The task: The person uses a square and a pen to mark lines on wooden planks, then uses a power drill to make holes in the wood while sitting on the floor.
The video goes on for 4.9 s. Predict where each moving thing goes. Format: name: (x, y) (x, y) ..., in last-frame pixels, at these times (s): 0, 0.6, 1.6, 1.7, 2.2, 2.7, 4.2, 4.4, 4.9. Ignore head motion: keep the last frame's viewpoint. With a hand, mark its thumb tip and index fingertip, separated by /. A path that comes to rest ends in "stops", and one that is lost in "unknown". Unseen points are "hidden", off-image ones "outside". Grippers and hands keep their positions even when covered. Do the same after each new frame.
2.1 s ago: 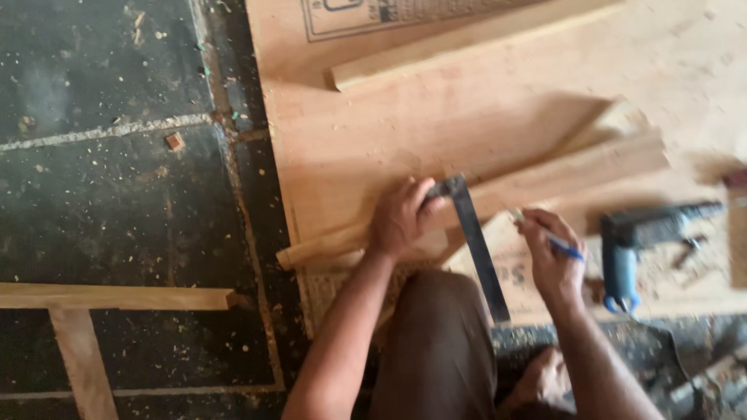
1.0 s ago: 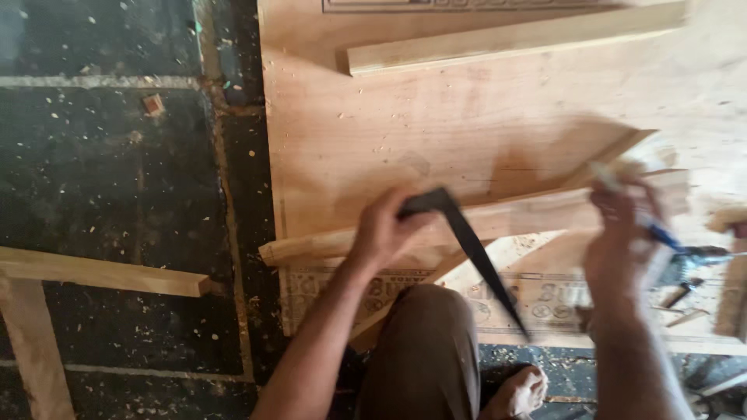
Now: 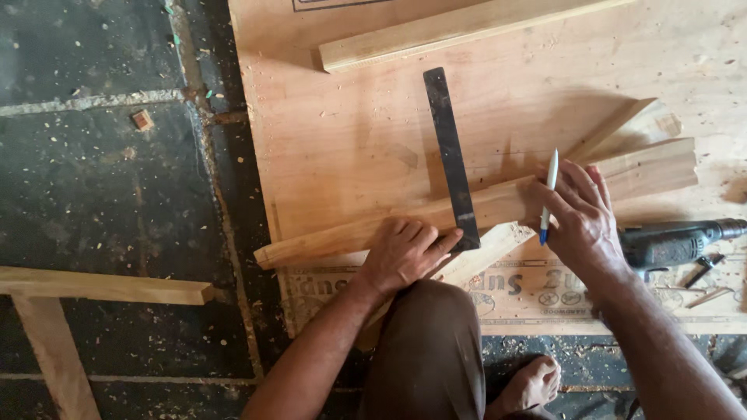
black metal try square: (454, 173) (453, 166) (452, 152) (456, 155) (449, 172) (453, 173) (465, 164) (465, 164) (462, 170)
white pen with blue cap: (549, 196) (557, 208) (554, 192) (556, 195) (630, 267) (493, 220) (519, 214) (519, 215) (510, 265)
long reddish wooden plank: (490, 207) (490, 195) (478, 183) (486, 191) (486, 222) stops
left hand: (442, 252)/(458, 232) (447, 250)/(456, 238) (440, 236)/(451, 220) (440, 245)/(454, 224) (443, 253)/(450, 223) (432, 257)/(452, 230) (455, 253)/(465, 223) stops
right hand: (519, 217)/(526, 184) (526, 227)/(533, 196) (524, 212)/(531, 185) (520, 218)/(533, 183) (629, 248)/(610, 236) (480, 218)/(486, 202) (502, 212)/(509, 196) (502, 211)/(508, 197) (499, 263)/(498, 254)

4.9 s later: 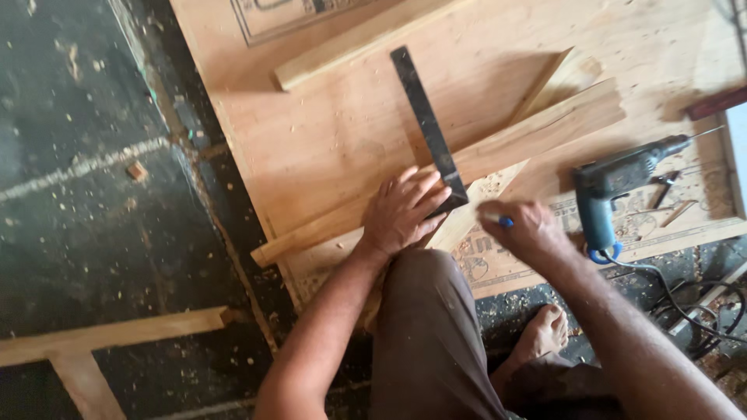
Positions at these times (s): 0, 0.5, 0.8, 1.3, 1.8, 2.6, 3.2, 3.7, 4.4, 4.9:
black metal try square: (432, 135) (374, 150) (280, 301) (294, 313) stops
white pen with blue cap: (495, 218) (506, 249) stops
long reddish wooden plank: (455, 170) (455, 170) (455, 170) (455, 170) (420, 172) (424, 231) (420, 201) stops
blue and black power drill: (615, 175) (615, 175) (611, 165) (626, 166) outside (663, 266) (486, 218) (475, 203) stops
left hand: (443, 218)/(445, 189) (392, 215)/(382, 194) (342, 302)/(319, 300) (373, 231)/(338, 208) (365, 215)/(346, 189) (412, 237)/(421, 225) (536, 198)/(526, 195) (506, 206)/(491, 213) (510, 207)/(496, 209) (499, 214)/(478, 237)
right hand: (484, 218)/(483, 211) (527, 230)/(570, 211) (557, 206)/(631, 167) (584, 205)/(651, 154) outside (676, 301)/(674, 224) (551, 242)/(562, 229) (569, 235)/(576, 231) (577, 239)/(583, 226) (583, 245)/(596, 222)

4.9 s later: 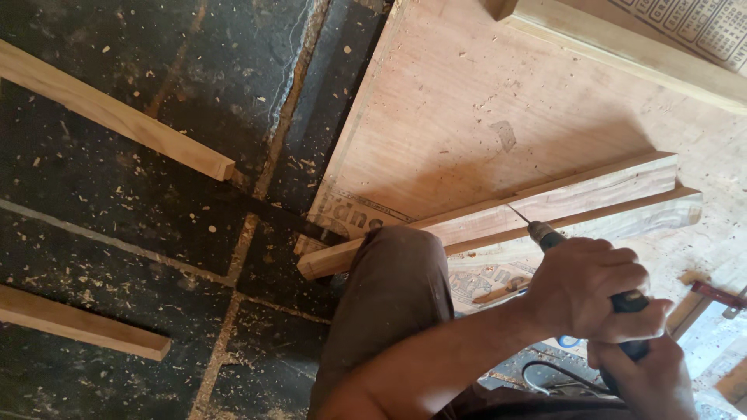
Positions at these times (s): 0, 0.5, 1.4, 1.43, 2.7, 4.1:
blue and black power drill: (593, 275) (586, 268) (579, 258) (580, 259) (582, 260) (608, 279)
left hand: (664, 311)/(625, 314) (652, 290)/(632, 307) (642, 280)/(628, 297) (642, 279)/(627, 295) (641, 287)/(624, 301) (672, 328)/(630, 307)
right hand: (597, 344)/(609, 332) (597, 329)/(615, 311) (589, 313)/(614, 298) (588, 311)/(613, 299) (595, 318)/(607, 306) (622, 338)/(628, 319)

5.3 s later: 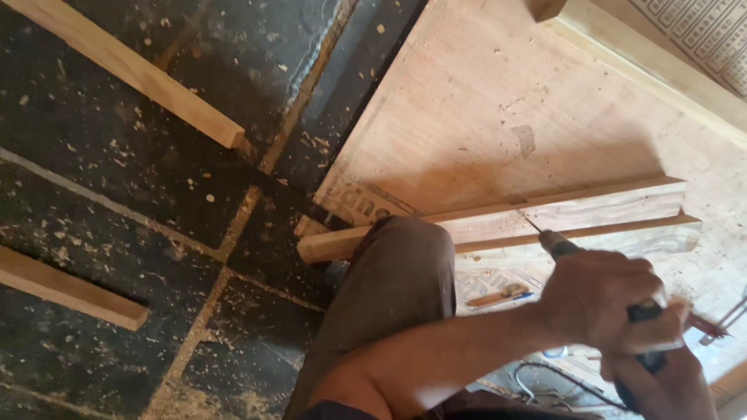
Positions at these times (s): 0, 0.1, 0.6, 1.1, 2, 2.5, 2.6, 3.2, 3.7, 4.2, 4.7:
blue and black power drill: (609, 289) (605, 283) (587, 273) (605, 279) (613, 293) (609, 292) (608, 295) (600, 284) (621, 285) (616, 292) (603, 295)
left hand: (666, 315)/(644, 320) (664, 315)/(652, 325) (647, 311)/(612, 296) (668, 318)/(621, 304) (685, 329)/(630, 317) (675, 337)/(627, 320) (675, 338)/(625, 321) (666, 324)/(623, 307) (695, 335)/(652, 314) (687, 329)/(637, 313) (671, 339)/(625, 319)
right hand: (614, 358)/(623, 344) (610, 355)/(621, 343) (592, 332)/(603, 325) (604, 350)/(616, 340) (614, 355)/(619, 355) (606, 355)/(619, 345) (603, 351)/(618, 339) (601, 341)/(613, 335) (621, 354)/(624, 351) (610, 349)/(614, 348) (599, 351)/(611, 336)

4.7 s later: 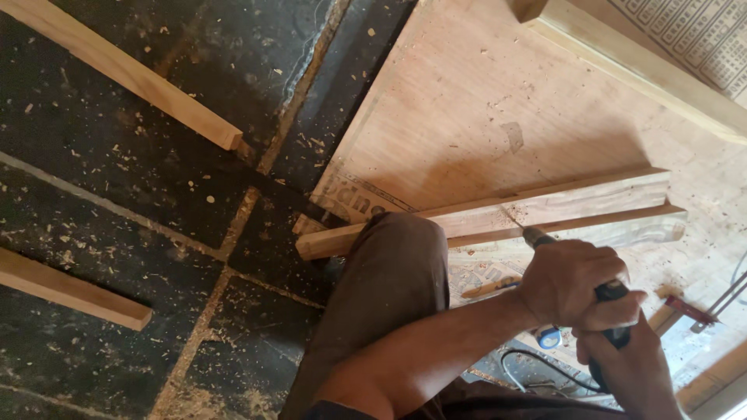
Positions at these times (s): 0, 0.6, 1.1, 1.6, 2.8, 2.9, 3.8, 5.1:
long reddish wooden plank: (490, 217) (490, 217) (490, 217) (490, 217) (490, 217) (527, 219) (460, 176) (549, 214)
blue and black power drill: (581, 275) (594, 262) (592, 266) (584, 268) (648, 328) (657, 304) outside outside
left hand: (642, 307)/(601, 294) (666, 290)/(634, 279) (653, 294)/(614, 283) (640, 299)/(604, 285) (686, 304)/(685, 275) (586, 237)/(585, 220) (396, 210)/(381, 158) (653, 408)/(637, 419)
right hand: (583, 330)/(594, 316) (602, 318)/(606, 307) (591, 321)/(592, 320) (584, 320)/(587, 310) (608, 361)/(606, 351) (609, 369)/(609, 355) outside/(637, 417) outside

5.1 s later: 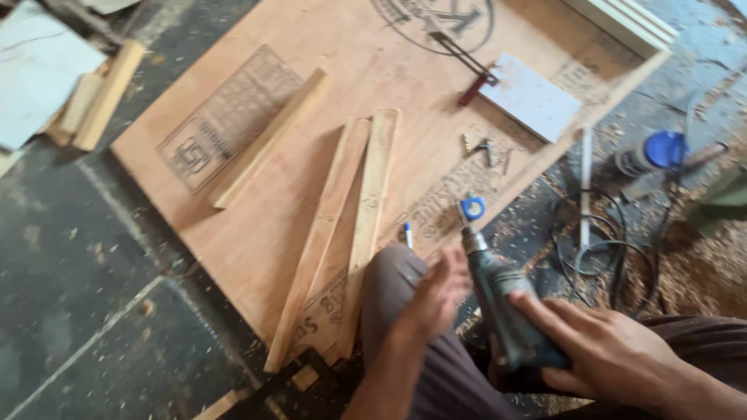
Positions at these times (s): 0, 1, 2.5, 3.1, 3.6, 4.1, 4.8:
blue and black power drill: (509, 309) (474, 268) (466, 263) (475, 268) (477, 272) (473, 272) (463, 267)
left hand: (443, 250)/(477, 250) (466, 220)/(472, 224) (469, 223)/(471, 225) (476, 229)/(476, 234) (476, 232)/(479, 234) (471, 230)/(471, 235) (467, 231)/(458, 230)
right hand: (545, 375)/(517, 286) (505, 311)/(474, 262) (480, 202)/(485, 189) (497, 299)/(492, 258) (498, 304)/(493, 265) (499, 306)/(492, 264) (485, 221)/(493, 211)

